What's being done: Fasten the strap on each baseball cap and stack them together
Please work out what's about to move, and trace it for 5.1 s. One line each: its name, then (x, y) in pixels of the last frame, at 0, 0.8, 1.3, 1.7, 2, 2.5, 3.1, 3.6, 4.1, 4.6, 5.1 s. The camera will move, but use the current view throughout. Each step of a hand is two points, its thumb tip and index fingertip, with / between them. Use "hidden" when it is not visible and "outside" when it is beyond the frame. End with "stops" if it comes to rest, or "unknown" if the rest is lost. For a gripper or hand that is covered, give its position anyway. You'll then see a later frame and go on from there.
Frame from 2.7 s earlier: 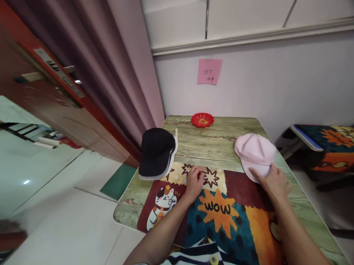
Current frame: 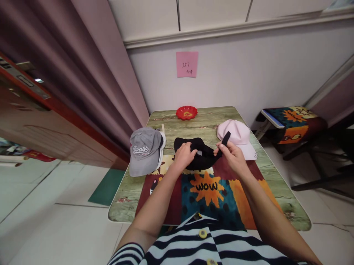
black baseball cap: (198, 153) (192, 153) (193, 155) (196, 154) (197, 155) (196, 156) (193, 158) (192, 158) (192, 159) (192, 159) (190, 157)
left hand: (197, 149)/(193, 145) (186, 145)/(184, 144) (194, 151)/(193, 144) (190, 149)/(188, 144) (194, 150)/(192, 145) (194, 151)/(190, 145) (193, 152)/(190, 145) (193, 152)/(190, 147) (193, 154)/(188, 148) (191, 150)/(188, 151) (183, 148)/(181, 151)
right hand: (219, 145)/(217, 146) (197, 142)/(195, 143) (191, 142)/(196, 149) (203, 136)/(200, 138) (202, 139)/(199, 142) (197, 144)/(199, 150) (192, 146)/(196, 153) (191, 147)/(193, 152) (190, 147)/(192, 148) (190, 152)/(188, 147) (189, 154)/(188, 148)

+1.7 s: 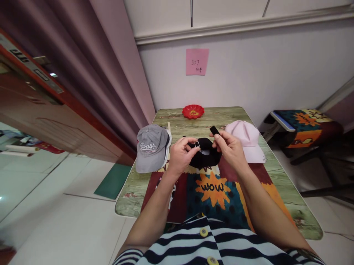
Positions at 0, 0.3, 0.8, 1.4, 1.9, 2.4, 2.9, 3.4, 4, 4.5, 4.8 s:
black baseball cap: (204, 153) (206, 155) (204, 156) (201, 157) stops
left hand: (199, 148)/(197, 143) (203, 150)/(201, 144) (203, 150)/(198, 144) (202, 151)/(199, 144) (202, 152)/(199, 146) (202, 153)/(197, 147) (200, 149)/(196, 150) (192, 146)/(189, 150) (194, 144)/(192, 150) (203, 152)/(200, 153) (205, 155)/(199, 155)
right hand: (214, 136)/(209, 137) (213, 138)/(208, 141) (207, 143)/(208, 149) (201, 145)/(204, 152) (200, 146)/(202, 151) (200, 146)/(200, 147) (199, 151)/(197, 146) (197, 153)/(197, 147) (199, 151)/(199, 151) stops

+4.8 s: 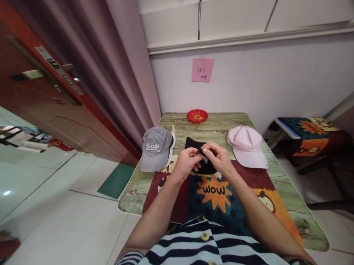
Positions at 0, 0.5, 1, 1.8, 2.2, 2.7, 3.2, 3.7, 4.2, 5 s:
left hand: (207, 155)/(202, 155) (205, 154)/(201, 155) (205, 154)/(201, 153) (206, 151)/(201, 151) (202, 149)/(198, 151) (205, 150)/(200, 152) (205, 151)/(201, 152) (205, 154)/(204, 153) (204, 156)/(203, 154) (201, 152)/(199, 153)
right hand: (204, 149)/(203, 154) (207, 148)/(206, 153) (204, 151)/(206, 154) (202, 151)/(204, 153) (205, 149)/(208, 152) (205, 149)/(205, 154) (206, 152)/(209, 157) (206, 154)/(210, 158) (205, 155)/(208, 160) (200, 156)/(199, 149)

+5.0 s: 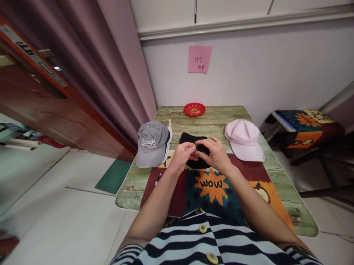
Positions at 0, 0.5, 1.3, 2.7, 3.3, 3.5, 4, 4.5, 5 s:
black baseball cap: (196, 152) (196, 152) (197, 153) (192, 151) (193, 153) (197, 162) (203, 168) (203, 159) (241, 118)
left hand: (198, 147)/(196, 148) (195, 147)/(192, 149) (198, 148)/(199, 147) (172, 154)/(181, 145) (167, 138)/(168, 132) (167, 140)/(177, 139) (173, 146)/(185, 142) (184, 149)/(188, 147) (192, 151)/(194, 155)
right hand: (197, 151)/(196, 144) (199, 150)/(197, 147) (200, 151)/(197, 143) (215, 157)/(208, 140) (222, 140)/(216, 136) (217, 140)/(214, 137) (228, 148)/(219, 146) (224, 156)/(215, 155) (257, 141)/(260, 133)

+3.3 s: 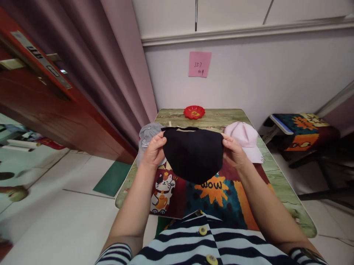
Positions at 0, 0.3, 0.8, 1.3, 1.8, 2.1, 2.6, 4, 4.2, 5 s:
black baseball cap: (194, 153) (197, 163) (203, 169) (203, 160) (238, 121) (244, 138) hidden (247, 138) stops
gray baseball cap with white lettering: (148, 137) (148, 137) (148, 137) (148, 137) (148, 137) (148, 137) (148, 137) (156, 145) (155, 145) (189, 162)
left hand: (169, 139)/(170, 133) (168, 142)/(178, 141) (174, 147)/(186, 144) (185, 150)/(188, 149) (193, 153)/(194, 157) (195, 161)/(194, 161) (195, 162)/(195, 162) (150, 133)/(147, 132) (148, 133)/(147, 134) (180, 146)/(177, 147)
right hand: (221, 141)/(216, 138) (217, 141)/(214, 139) (228, 149)/(219, 147) (224, 157)/(215, 157) (256, 142)/(259, 135) (255, 149)/(259, 147) unknown

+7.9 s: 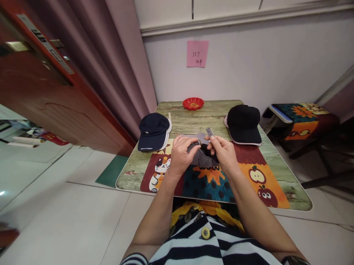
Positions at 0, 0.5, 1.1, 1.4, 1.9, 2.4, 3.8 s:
left hand: (200, 145)/(199, 142) (199, 145)/(198, 141) (200, 147)/(199, 142) (201, 152)/(202, 148) (200, 152)/(197, 148) (196, 149)/(193, 153) (192, 154)/(189, 156)
right hand: (210, 137)/(205, 139) (207, 143)/(203, 148) (204, 147)/(202, 154) (205, 151)/(204, 157) (203, 152)/(204, 158) (196, 155)/(196, 151) (199, 155)/(196, 151)

